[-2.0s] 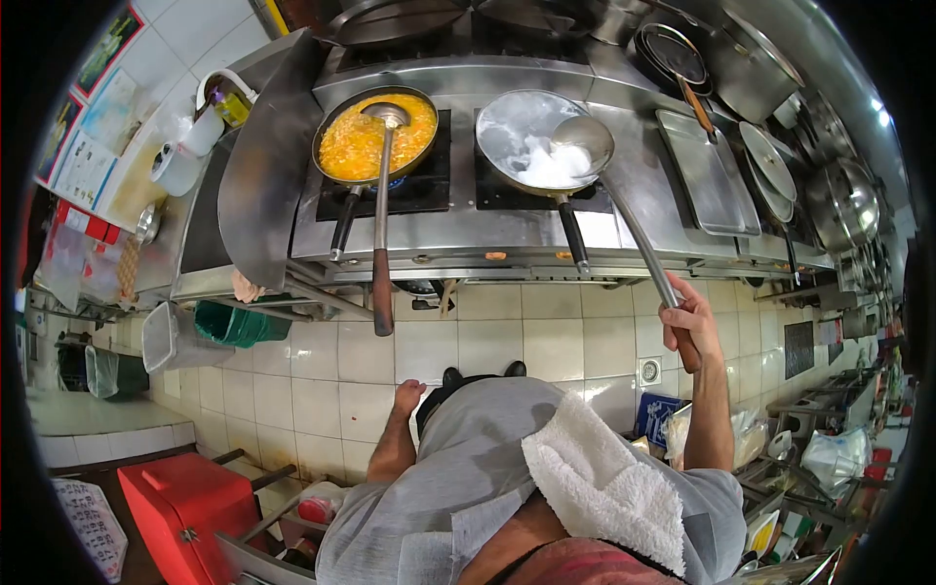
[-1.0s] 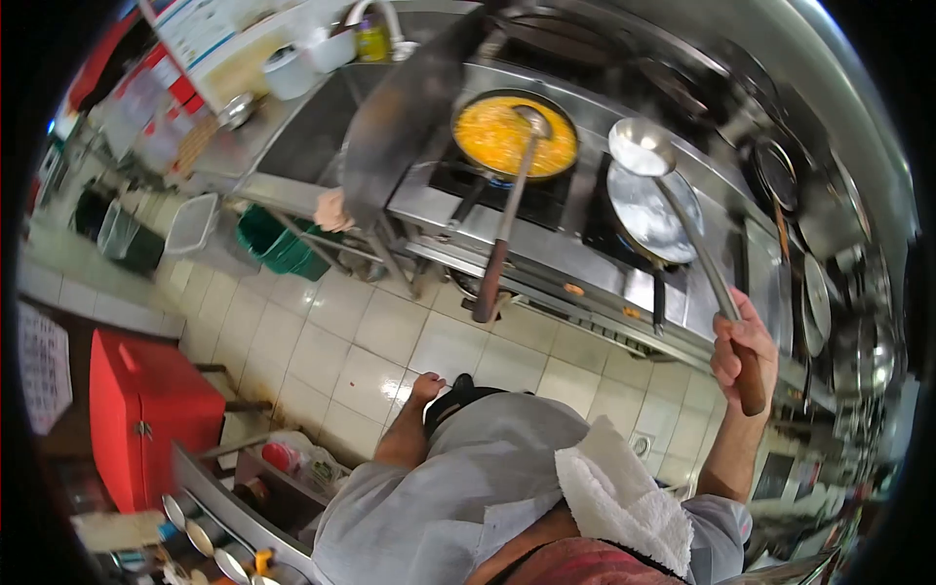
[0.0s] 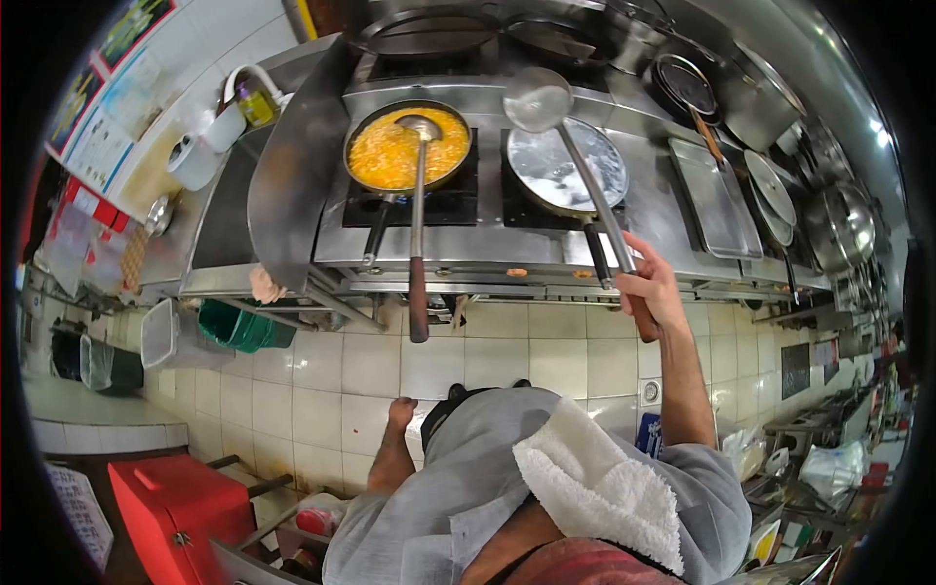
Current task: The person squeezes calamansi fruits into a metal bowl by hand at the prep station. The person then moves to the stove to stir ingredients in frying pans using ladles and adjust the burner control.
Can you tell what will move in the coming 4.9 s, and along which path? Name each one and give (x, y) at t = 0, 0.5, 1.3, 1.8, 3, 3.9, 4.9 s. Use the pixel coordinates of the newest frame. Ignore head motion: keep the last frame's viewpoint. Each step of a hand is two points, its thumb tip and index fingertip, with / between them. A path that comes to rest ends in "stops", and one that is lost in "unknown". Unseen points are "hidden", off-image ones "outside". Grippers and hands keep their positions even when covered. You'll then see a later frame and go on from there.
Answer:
large steel ladle with wooden handle: (591, 184) (668, 229) (632, 248) (605, 236) (397, 101) (679, 230) (647, 236)
left hand: (414, 399)/(412, 399) (445, 389)/(440, 392) (438, 388)/(433, 389) (430, 397)/(427, 398) (412, 445)/(413, 440) (451, 388)/(445, 386) (444, 390)/(438, 388)
right hand: (620, 277)/(620, 232) (684, 303)/(687, 268) (665, 322)/(659, 286) (635, 298)/(627, 266) (434, 170)/(433, 124) (697, 299)/(697, 267) (683, 302)/(673, 269)

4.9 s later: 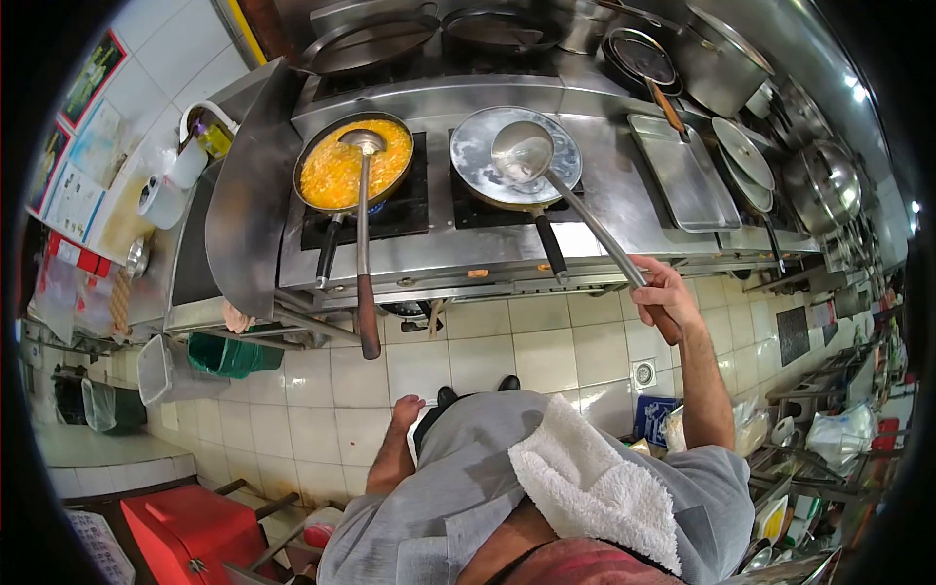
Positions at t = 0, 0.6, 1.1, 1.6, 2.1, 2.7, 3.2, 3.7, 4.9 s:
large steel ladle with wooden handle: (592, 224) (566, 233) (474, 209) (239, 169) (566, 195) (646, 220) (635, 232) (591, 234) (220, 170)
left hand: (423, 398)/(418, 396) (422, 403)/(417, 400) (200, 489)/(236, 489) (135, 559)/(145, 573) (249, 581)/outside (670, 564)/(685, 582) outside outside (351, 407)/(359, 402)
right hand: (639, 291)/(627, 255) (622, 307)/(607, 268) (565, 281)/(541, 235) (258, 203)/(264, 169) (608, 272)/(602, 230) (692, 286)/(681, 251) (689, 296)/(673, 259) (650, 295)/(632, 260) (264, 196)/(252, 160)

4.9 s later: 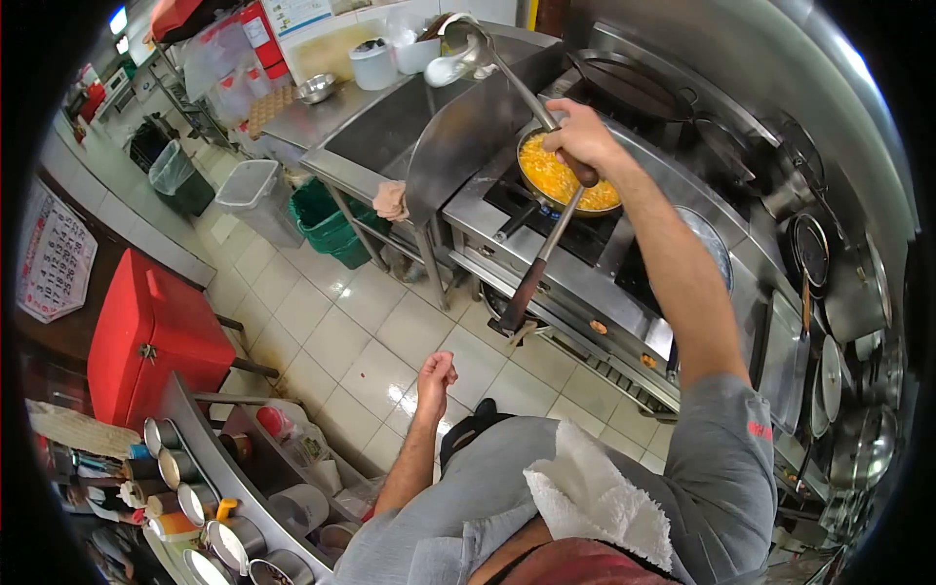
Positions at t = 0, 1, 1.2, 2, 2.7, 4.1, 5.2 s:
large steel ladle with wooden handle: (522, 91) (740, 357) (741, 361) (720, 370) (727, 317) (712, 317) (730, 366)
left hand: (443, 352)/(451, 353) (519, 361)/(516, 359) (494, 402)/(489, 399) (499, 397)/(494, 395) (486, 401)/(482, 399) (483, 400)/(478, 399) (489, 399)/(485, 394)
right hand: (546, 143)/(547, 108) (718, 428)/(734, 395) (720, 432)/(735, 401) (712, 445)/(722, 411) (728, 366)/(726, 345) (712, 367)/(711, 345) (741, 425)/(736, 401)

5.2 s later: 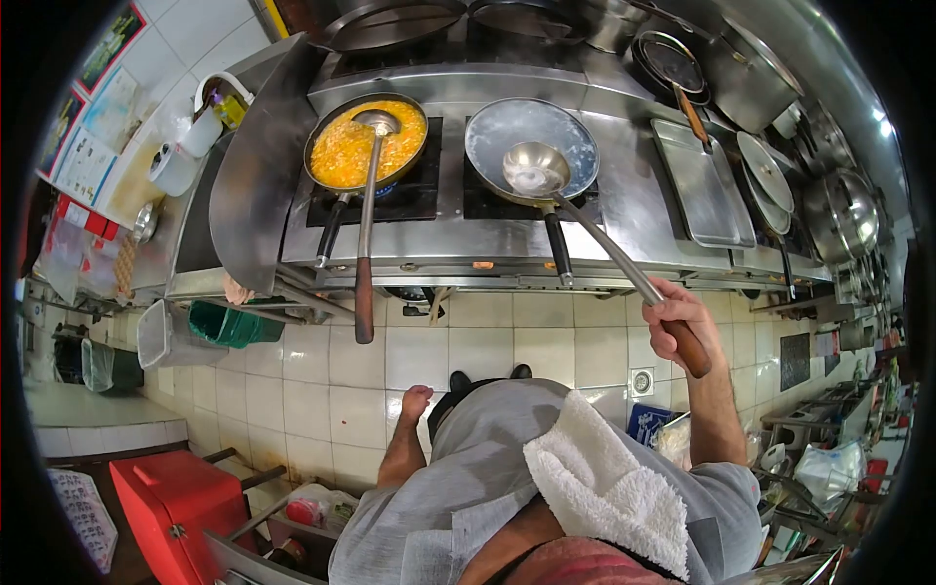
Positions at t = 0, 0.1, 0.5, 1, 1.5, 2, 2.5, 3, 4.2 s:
large steel ladle with wooden handle: (607, 244) (611, 243) (624, 238) (639, 218) (608, 163) (423, 73) (257, 132) (517, 178) (597, 211)
left hand: (432, 387)/(428, 384) (432, 388)/(428, 386) (432, 387)/(429, 386) (432, 388)/(429, 388) (430, 390)/(427, 390) (402, 411)/(401, 411) (412, 449)/(410, 447) (404, 403)/(402, 402) (459, 402)/(459, 403)
right hand: (659, 303)/(640, 276) (666, 300)/(646, 276) (682, 289)/(658, 273) (682, 249)/(660, 242) (639, 182)/(640, 185) (423, 97)/(427, 98) (264, 183)/(259, 152) (556, 281)/(551, 229) (644, 275)/(632, 241)

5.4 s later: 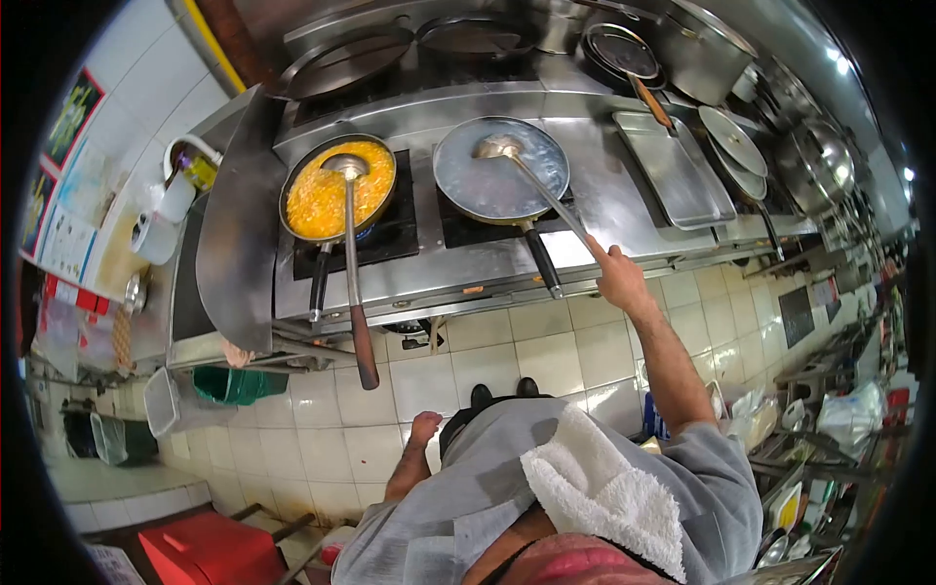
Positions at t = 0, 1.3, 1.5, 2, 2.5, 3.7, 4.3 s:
steel ladle with dark wooden handle: (351, 259) (351, 259) (351, 259) (351, 259) (331, 266) (366, 262) (376, 245)
left hand: (441, 411)/(440, 413) (464, 395)/(461, 396) (473, 397)/(469, 399) (423, 400)/(422, 400) (352, 401)/(351, 397) (342, 314)/(349, 319) (345, 308)/(342, 309)
right hand: (610, 272)/(592, 237) (593, 274)/(584, 239) (586, 265)/(591, 226) (373, 342)/(388, 285) (298, 322)/(331, 284) (376, 339)/(383, 293) (381, 330)/(391, 285)

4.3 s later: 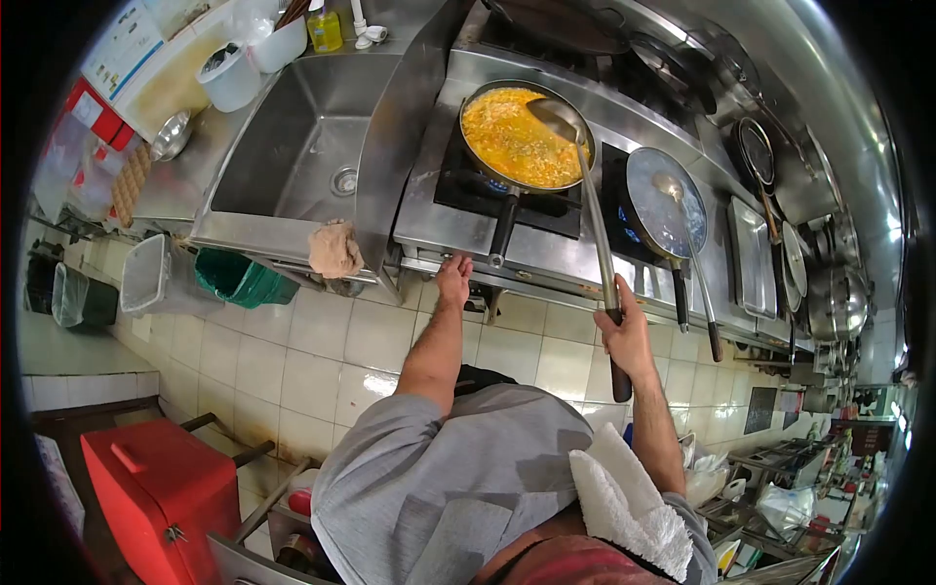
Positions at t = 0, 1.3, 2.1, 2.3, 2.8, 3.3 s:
steel ladle with dark wooden handle: (598, 227) (572, 239) (583, 203) (581, 212) (598, 263) (598, 263)
left hand: (458, 252)/(454, 253) (463, 253)/(455, 258) (477, 242)/(513, 255) (491, 289)/(504, 304) (484, 353)/(478, 355) (559, 438)/(553, 433)
right hand: (599, 314)/(616, 276) (585, 328)/(602, 287) (589, 272)/(605, 231) (579, 280)/(594, 245) (729, 579)/(739, 582) outside

